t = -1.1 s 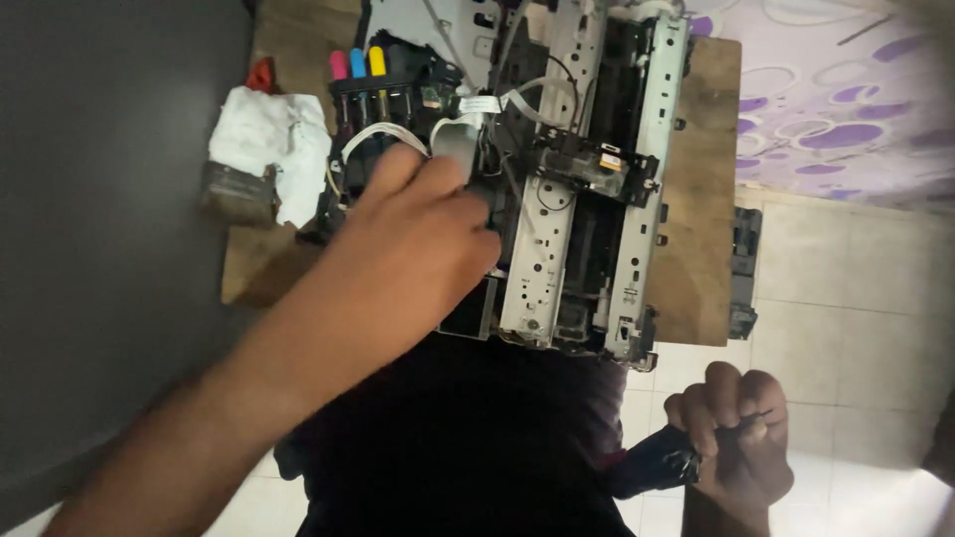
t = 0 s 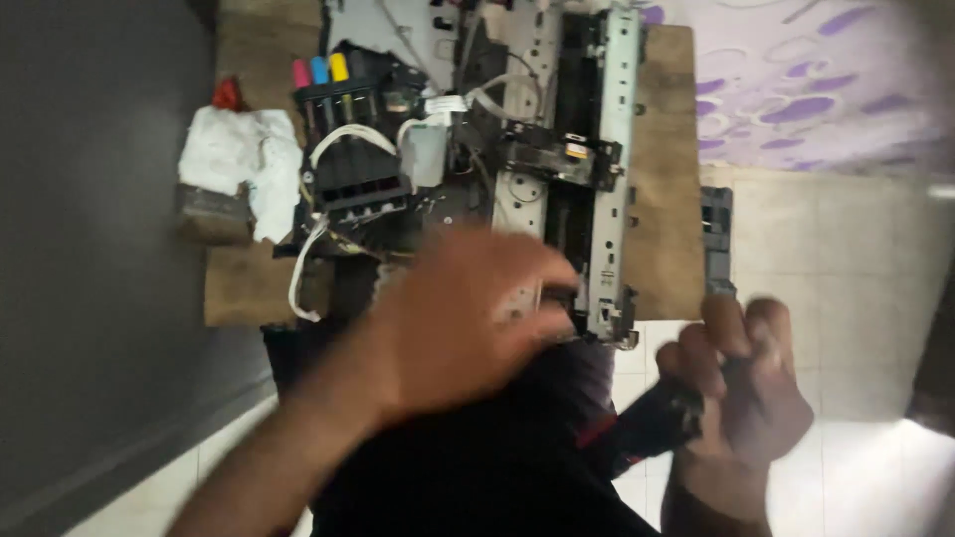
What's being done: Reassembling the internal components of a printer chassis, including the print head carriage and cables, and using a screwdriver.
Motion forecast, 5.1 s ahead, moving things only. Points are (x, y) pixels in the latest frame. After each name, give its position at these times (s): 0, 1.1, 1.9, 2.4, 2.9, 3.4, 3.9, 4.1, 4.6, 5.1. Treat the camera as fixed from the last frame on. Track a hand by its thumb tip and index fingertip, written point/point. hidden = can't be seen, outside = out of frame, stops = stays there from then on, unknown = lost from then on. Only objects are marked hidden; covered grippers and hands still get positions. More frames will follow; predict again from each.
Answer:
black multi-bit screwdriver: (658, 421) (602, 417) (619, 440) (610, 392) (597, 398) (632, 428) (466, 397) (506, 433) (530, 466) (527, 465)
left hand: (574, 320)/(572, 285) (608, 461)/(614, 436) (608, 493)/(641, 419) (632, 452)/(627, 379) (600, 446)/(625, 380) (630, 491)/(636, 433) (497, 439)/(510, 381) (512, 467)/(544, 423) (517, 494)/(563, 459) (513, 495)/(559, 456)
right hand: (758, 359)/(758, 346) (712, 349)/(737, 310) (629, 416)/(689, 408) (686, 441)/(677, 424) (615, 490)/(673, 446) (687, 454)/(623, 380) (614, 329)/(613, 308) (611, 324)/(609, 315) (617, 314)/(610, 314) (598, 290)/(597, 284)

